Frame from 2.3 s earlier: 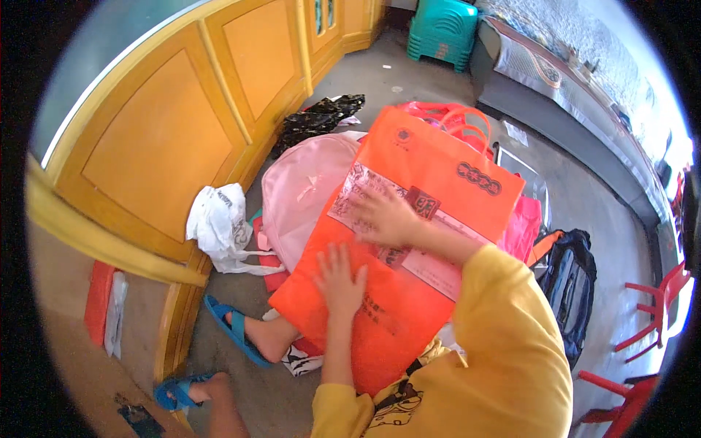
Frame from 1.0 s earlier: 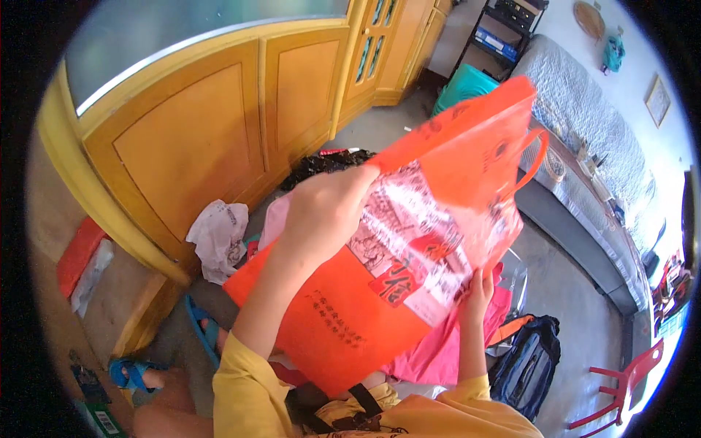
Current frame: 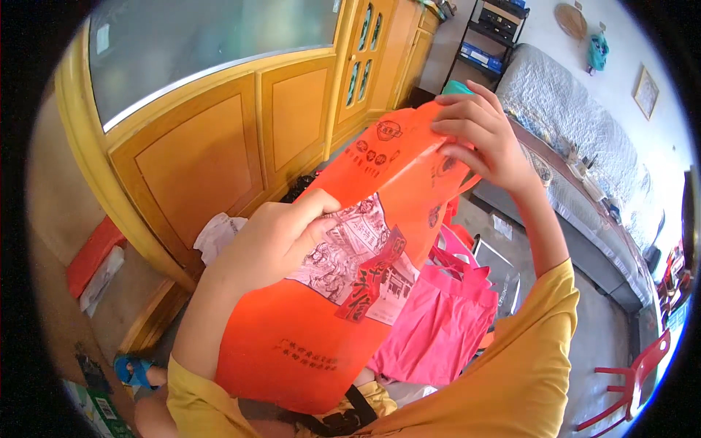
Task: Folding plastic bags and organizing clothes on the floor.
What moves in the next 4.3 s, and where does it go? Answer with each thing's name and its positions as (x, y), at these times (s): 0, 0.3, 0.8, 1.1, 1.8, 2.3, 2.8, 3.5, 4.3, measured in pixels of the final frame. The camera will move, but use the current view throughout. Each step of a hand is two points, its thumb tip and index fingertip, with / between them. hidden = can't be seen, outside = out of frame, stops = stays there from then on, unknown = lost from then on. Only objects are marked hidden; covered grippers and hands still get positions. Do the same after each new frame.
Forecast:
orange printed tote bag: (356, 268) (341, 269) (326, 292) (326, 291) (320, 297) (326, 293) (318, 284) (215, 269) (212, 349)
left hand: (329, 226)/(328, 212) (280, 227)/(273, 228) (271, 287)/(266, 292) (265, 291)/(265, 293) (259, 292)/(259, 293) (264, 291)/(262, 294) (265, 269)/(260, 271) (133, 306)/(127, 286) (153, 377)/(141, 369)
right hand: (447, 154)/(445, 126) (384, 123)/(398, 116) (313, 202)/(314, 197) (316, 209)/(322, 199) (289, 240)/(287, 231) (314, 231)/(313, 211) (374, 298)/(399, 276) (317, 277)/(315, 246) (287, 293)/(269, 275)

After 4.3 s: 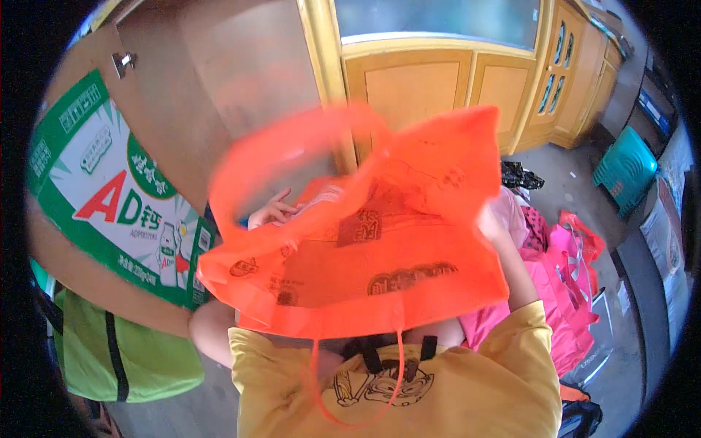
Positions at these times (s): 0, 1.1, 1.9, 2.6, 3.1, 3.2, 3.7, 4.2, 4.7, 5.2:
orange printed tote bag: (359, 230) (380, 292) (385, 296) (395, 301) (400, 295) (399, 295) (392, 298) (385, 295) (382, 300) (377, 301)
left hand: (285, 229)/(278, 218) (415, 355)/(416, 348) (393, 360)/(393, 351) (429, 313)/(442, 320) (441, 335)/(444, 332) (442, 337)/(444, 334) (424, 374)/(439, 355) (427, 378)/(431, 368) (384, 390)/(387, 384) (384, 380)/(391, 371)
right hand: (446, 219)/(441, 198) (431, 349)/(429, 324) (416, 390)/(418, 360) (428, 378)/(438, 358) (444, 384)/(449, 374) (446, 385)/(450, 373) (452, 379)/(459, 361) (439, 380)/(450, 342) (450, 282)/(431, 274) (453, 261)/(434, 258)

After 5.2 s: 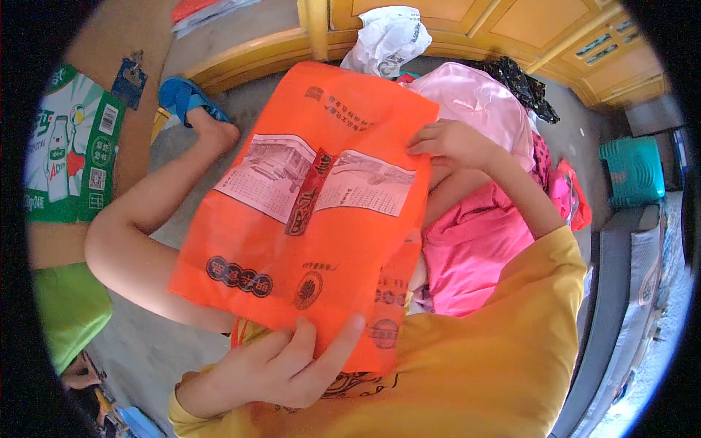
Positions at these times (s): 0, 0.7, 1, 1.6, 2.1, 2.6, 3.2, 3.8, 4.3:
orange printed tote bag: (318, 203) (316, 205) (328, 197) (325, 198) (319, 203) (312, 209) (307, 216) (290, 212) (273, 211)
left hand: (310, 350)/(322, 335) (358, 365)/(368, 347) (332, 368)/(349, 353) (368, 369)/(384, 351) (385, 317)/(397, 284) (338, 315)/(336, 279) (211, 258)/(200, 254) (209, 284)/(199, 288) (225, 295)/(208, 284)
right hand: (436, 164)/(412, 152) (416, 172)/(413, 167) (446, 137)/(447, 132) (442, 198)/(445, 195) (406, 288)/(398, 276) (391, 130)/(378, 106) (293, 140)/(274, 138) (288, 111)/(286, 109) (287, 103)/(281, 101)

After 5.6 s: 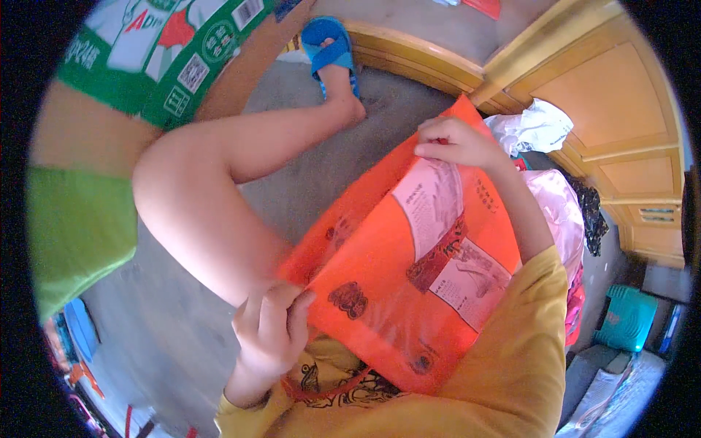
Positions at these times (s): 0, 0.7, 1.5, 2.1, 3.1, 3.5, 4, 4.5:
orange printed tote bag: (414, 257) (417, 235) (419, 241) (487, 237) (599, 242) (646, 177) (475, 278) (473, 307)
left hand: (305, 289)/(297, 289) (277, 270)/(265, 271) (358, 210)/(344, 204) (420, 141)/(427, 133) (587, 137)/(590, 123) (551, 118)/(567, 70) (361, 301)/(397, 293) (319, 366)/(342, 366)
right hand: (418, 153)/(433, 153) (439, 91)/(447, 97) (491, 233)/(513, 229) (597, 240)/(601, 228) (635, 312)/(638, 302) (627, 275)/(635, 268) (499, 327)/(509, 314) (468, 418)/(468, 406)

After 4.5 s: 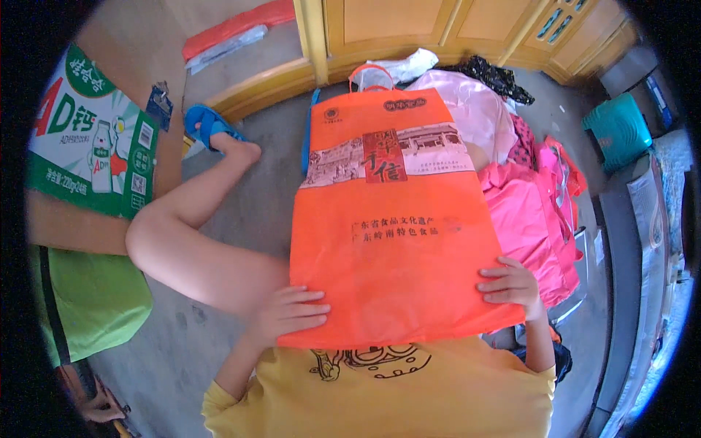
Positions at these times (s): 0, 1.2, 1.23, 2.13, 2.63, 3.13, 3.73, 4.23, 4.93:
orange printed tote bag: (392, 203) (387, 201) (387, 202) (392, 219) (387, 208) (412, 151) (404, 168) (402, 170) (402, 218)
left hand: (307, 330)/(326, 320) (314, 279)/(305, 270) (317, 284)/(308, 270) (315, 279)/(330, 263) (314, 244)/(326, 227) (336, 182)/(335, 187) (340, 214)/(328, 197) (353, 244)/(354, 202) (327, 286)/(341, 272)
right hand: (497, 307)/(488, 297) (471, 281)/(473, 287) (471, 282)/(474, 287) (481, 284)/(474, 272) (487, 253)/(483, 237) (505, 181)/(501, 187) (478, 182)/(490, 169) (477, 183)/(482, 171) (494, 287)/(488, 275)

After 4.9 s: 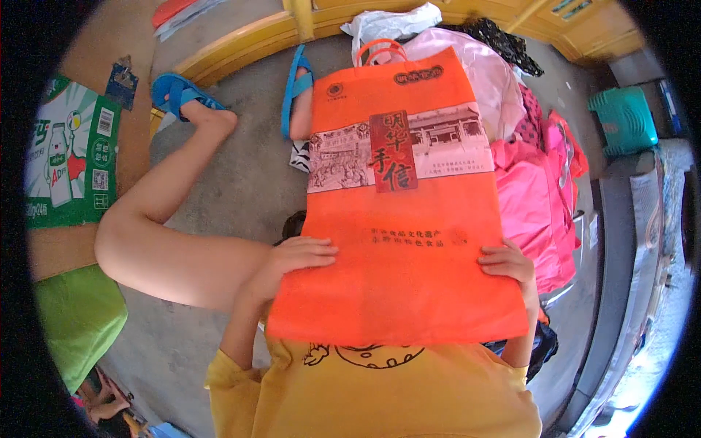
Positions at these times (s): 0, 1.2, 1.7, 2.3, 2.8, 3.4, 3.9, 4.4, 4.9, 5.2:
orange printed tote bag: (399, 197) (398, 172) (398, 172) (388, 130) (391, 121) (399, 126) (394, 127) (379, 117) (383, 117) (379, 73)
left hand: (314, 276)/(329, 258) (331, 268)/(340, 240) (333, 254)/(335, 239) (305, 168)/(300, 161) (313, 155)/(308, 151) (337, 161)/(331, 163) (336, 164)/(321, 153) (325, 190)/(312, 137) (313, 158)/(313, 131) (298, 93)/(298, 92)
right hand: (494, 279)/(489, 263) (486, 216)/(493, 225) (487, 255)/(479, 229) (487, 132)/(487, 124) (476, 156)/(482, 125) (490, 143)/(496, 140) (490, 157)/(479, 125) (480, 131)/(472, 113) (472, 123)/(475, 111) (458, 72)/(461, 68)

